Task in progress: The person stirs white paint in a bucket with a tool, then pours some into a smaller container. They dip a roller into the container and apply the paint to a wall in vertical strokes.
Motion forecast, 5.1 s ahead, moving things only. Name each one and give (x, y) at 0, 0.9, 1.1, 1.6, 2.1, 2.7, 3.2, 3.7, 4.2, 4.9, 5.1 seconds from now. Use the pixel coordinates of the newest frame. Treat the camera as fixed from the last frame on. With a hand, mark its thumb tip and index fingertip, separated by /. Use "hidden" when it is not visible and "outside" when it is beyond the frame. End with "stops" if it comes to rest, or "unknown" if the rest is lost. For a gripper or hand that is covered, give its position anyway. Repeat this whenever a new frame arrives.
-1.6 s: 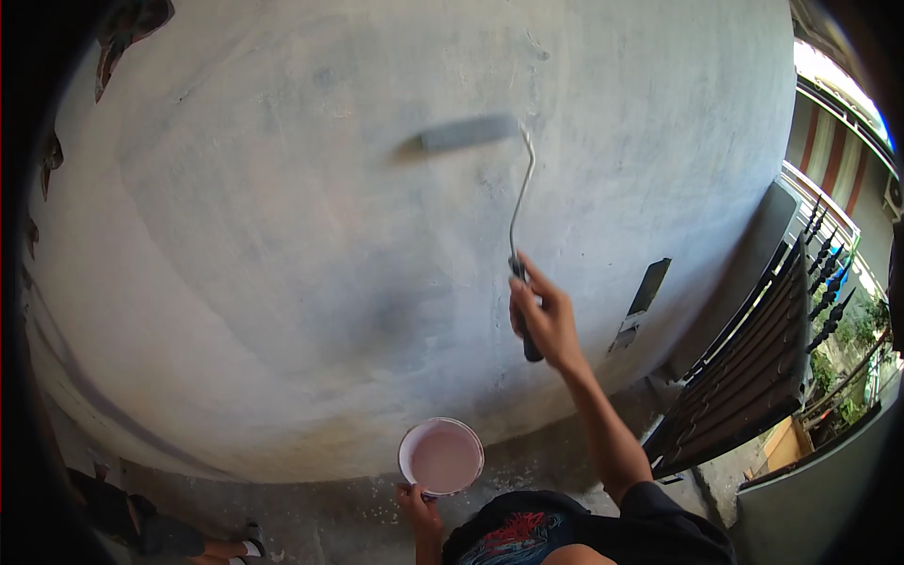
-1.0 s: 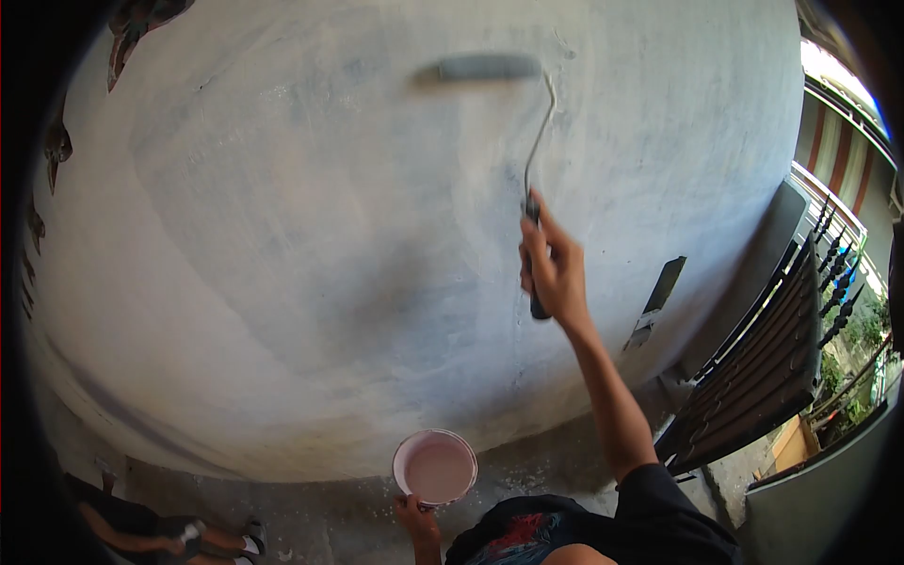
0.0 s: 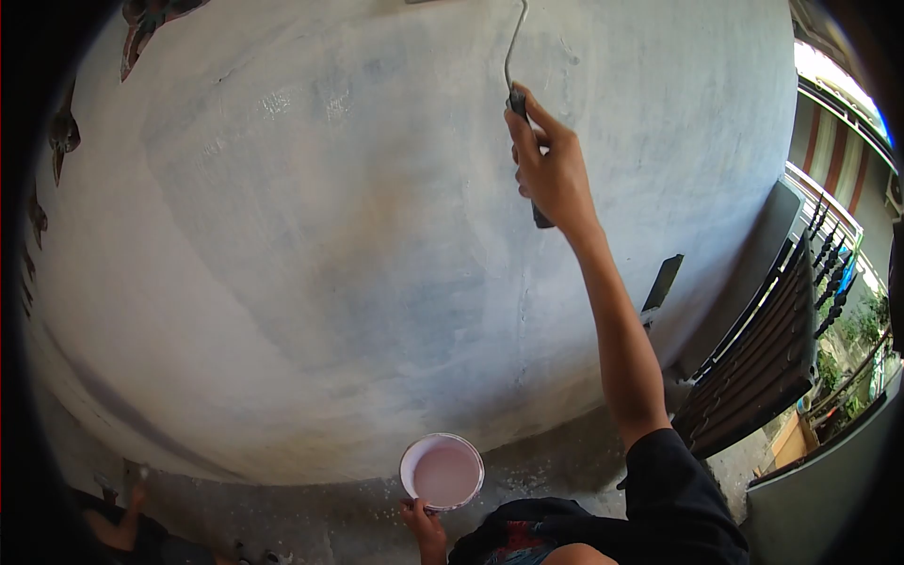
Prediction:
paint roller: (521, 17) (550, 228) (555, 191) (548, 331) (551, 259) (544, 339) (546, 305) (545, 355) (512, 371) (519, 296) (521, 300)
small paint bucket: (442, 472) (436, 473) (436, 475) (430, 470) (437, 470) (423, 467) (435, 470) (442, 475) (436, 491) (382, 468) (390, 465)
left hand: (428, 505)/(419, 502) (418, 504)/(411, 502) (418, 507)/(411, 506) (411, 501)/(405, 498) (418, 502)/(413, 498) (404, 497)/(397, 495) (416, 501)/(408, 495) (430, 507)/(421, 505) (426, 524)/(419, 524) (360, 493)/(356, 488) (368, 492)/(364, 486)
right hand: (512, 128)/(514, 105) (525, 323)/(530, 303) (531, 292)/(536, 270) (537, 395)/(544, 378) (532, 341)/(539, 323) (532, 404)/(538, 388) (528, 376)/(533, 360) (546, 414)/(550, 399) (520, 429)/(520, 430) (497, 371)/(488, 369) (502, 375)/(494, 371)

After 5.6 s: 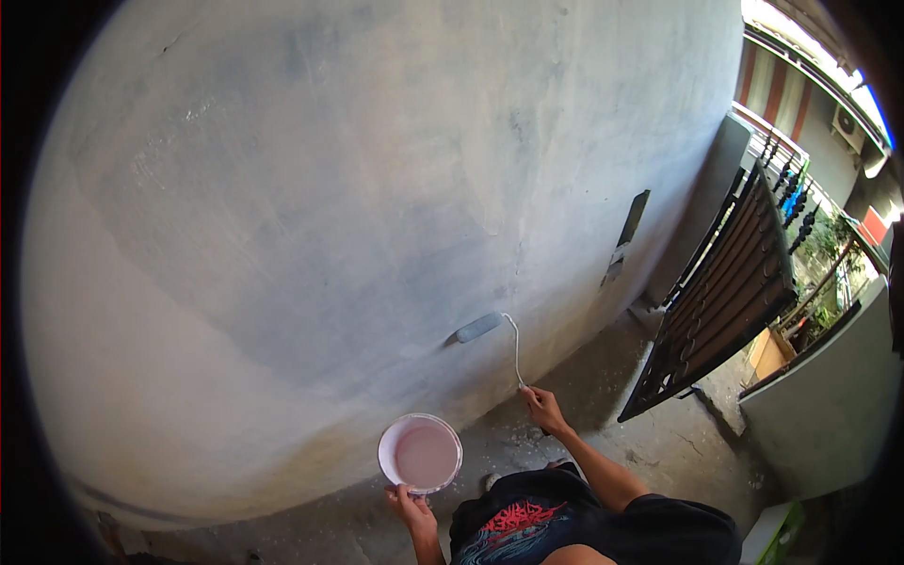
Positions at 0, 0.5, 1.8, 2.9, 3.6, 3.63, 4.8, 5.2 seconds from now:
paint roller: (516, 333) (583, 197) (595, 176) (600, 161) (570, 282) (570, 277) (564, 243) (550, 311)
small paint bucket: (420, 453) (418, 458) (491, 420) (509, 423) (494, 428) (494, 426) (474, 434) (472, 436)
left hand: (406, 488)/(398, 482) (415, 504)/(402, 489) (488, 458)/(478, 456) (511, 460)/(498, 457) (495, 465)/(480, 461) (494, 464)/(479, 460) (471, 470)/(458, 463) (467, 471)/(455, 466)
right hand: (525, 388)/(518, 394) (577, 272)/(556, 279) (581, 249)/(581, 256) (602, 232)/(594, 253) (579, 334)/(582, 347) (579, 330)/(582, 343) (563, 308)/(565, 326) (557, 359)/(559, 377)

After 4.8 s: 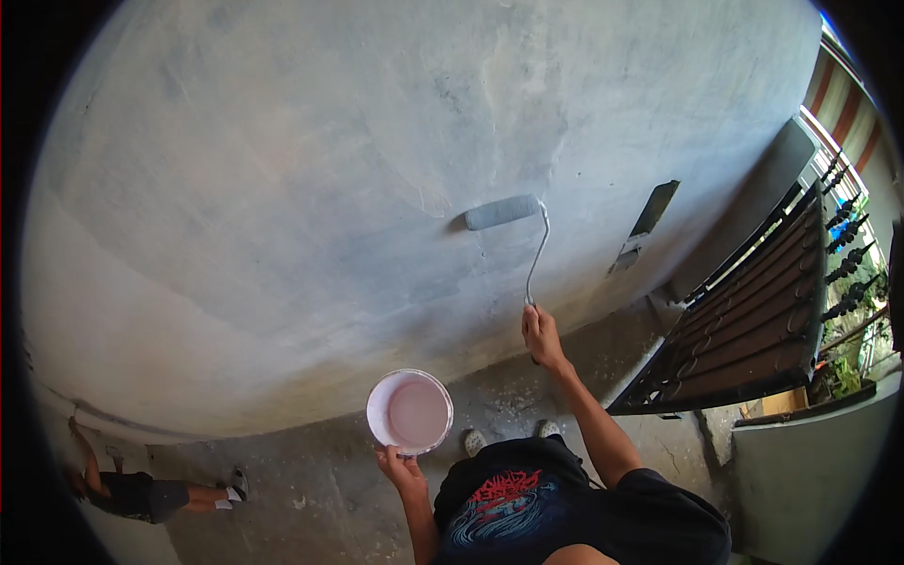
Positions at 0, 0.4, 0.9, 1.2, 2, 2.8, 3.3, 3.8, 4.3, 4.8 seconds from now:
paint roller: (547, 230) (527, 298) (524, 284) (563, 297) (637, 129) (650, 82) (599, 253) (625, 173) (612, 233) (595, 220)
small paint bucket: (410, 412) (408, 413) (398, 397) (410, 387) (490, 382) (509, 395) (508, 393) (507, 382) (507, 384) (501, 389)
left hand: (395, 447)/(388, 436) (392, 447)/(387, 438) (376, 428)/(372, 418) (382, 413)/(374, 404) (475, 419)/(460, 410) (498, 437)/(483, 428) (495, 430)/(480, 419) (494, 418)/(481, 410) (495, 421)/(481, 412) (491, 428)/(476, 420)
right hand: (527, 306)/(528, 325) (521, 353)/(521, 372) (515, 345)/(513, 367) (542, 353)/(534, 378) (618, 204)/(609, 236) (632, 164)/(623, 189) (598, 307)/(595, 325) (615, 245)/(608, 265) (604, 296)/(601, 315) (584, 283)/(582, 302)

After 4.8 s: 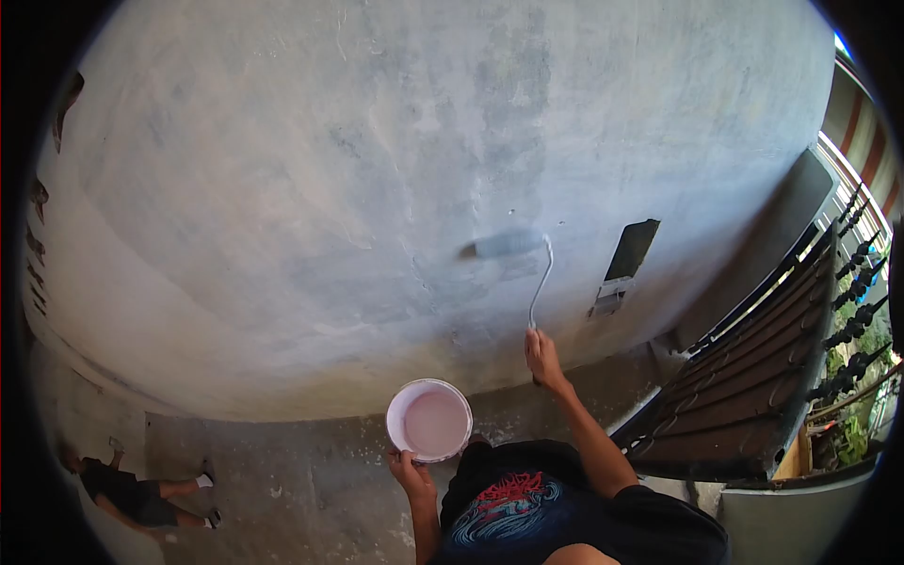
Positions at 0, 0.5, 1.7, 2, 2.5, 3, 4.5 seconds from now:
paint roller: (549, 263) (542, 250) (544, 287) (562, 278) (557, 110) (558, 156) (532, 156)
small paint bucket: (429, 420) (432, 422) (430, 428) (416, 415) (404, 403) (414, 396) (420, 395)
left hand: (410, 452)/(401, 442) (412, 455)/(402, 445) (407, 459)/(398, 446) (393, 446)/(385, 434) (380, 430)/(375, 419) (387, 423)/(381, 413) (394, 421)/(388, 413)
right hand: (528, 329)/(528, 347) (523, 323)/(526, 338) (529, 346)/(530, 369) (541, 346)/(533, 369) (525, 213)/(527, 247) (524, 256)/(532, 273) (493, 255)/(503, 269)

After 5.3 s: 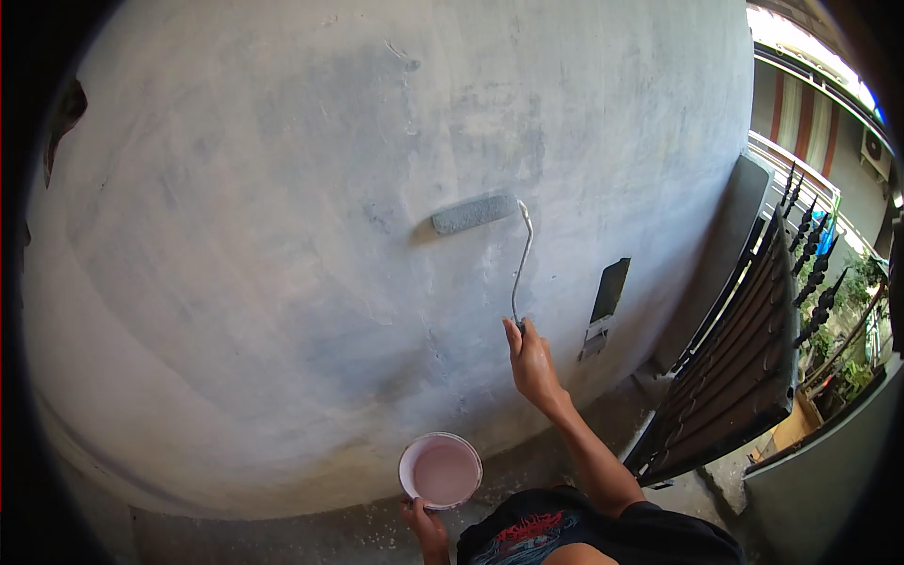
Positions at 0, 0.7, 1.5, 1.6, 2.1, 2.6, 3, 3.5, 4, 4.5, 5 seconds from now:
paint roller: (530, 234) (557, 53) (570, 76) (568, 59) (567, 191) (561, 126) (560, 227) (571, 210) (606, 170) (602, 178) (595, 224)
small paint bucket: (439, 472) (436, 475) (451, 465) (451, 469) (438, 472) (449, 470) (444, 476) (446, 476) (447, 470) (453, 460) (456, 464)
right hand: (509, 319)/(516, 330) (560, 136)/(550, 176) (557, 168)/(553, 213) (553, 151)/(547, 199) (552, 278)/(550, 309) (546, 220)/(544, 253) (546, 309)/(543, 338) (556, 295)/(557, 324) (592, 250)/(586, 288) (585, 258)/(583, 289) (575, 296)/(570, 324)

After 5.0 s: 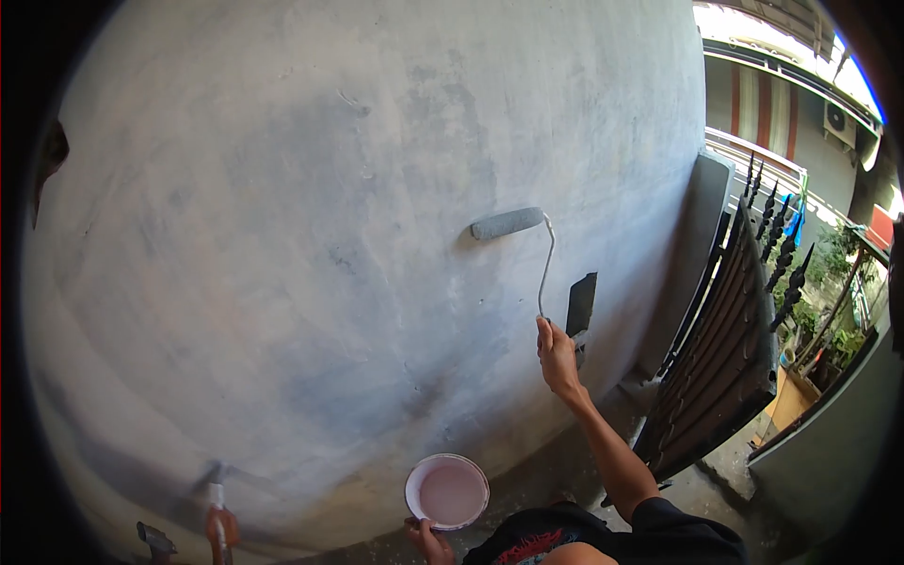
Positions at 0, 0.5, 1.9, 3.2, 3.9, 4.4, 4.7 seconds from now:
paint roller: (552, 244) (538, 101) (571, 403) (513, 477) (512, 474) (558, 385) (586, 264)
small paint bucket: (446, 492) (441, 496) (485, 440) (495, 457) (488, 457) (489, 448) (504, 443)
left hand: (429, 523)/(417, 516) (421, 527)/(412, 524) (455, 461)/(445, 461) (474, 481)/(461, 482) (463, 482)/(452, 483) (463, 473)/(453, 474) (474, 470)/(464, 467)
right hand: (540, 317)/(539, 344) (531, 184)/(536, 222) (593, 474)/(603, 482) (564, 484)/(559, 473) (580, 485)/(582, 470) (583, 465)/(582, 464) (601, 370)/(605, 361)

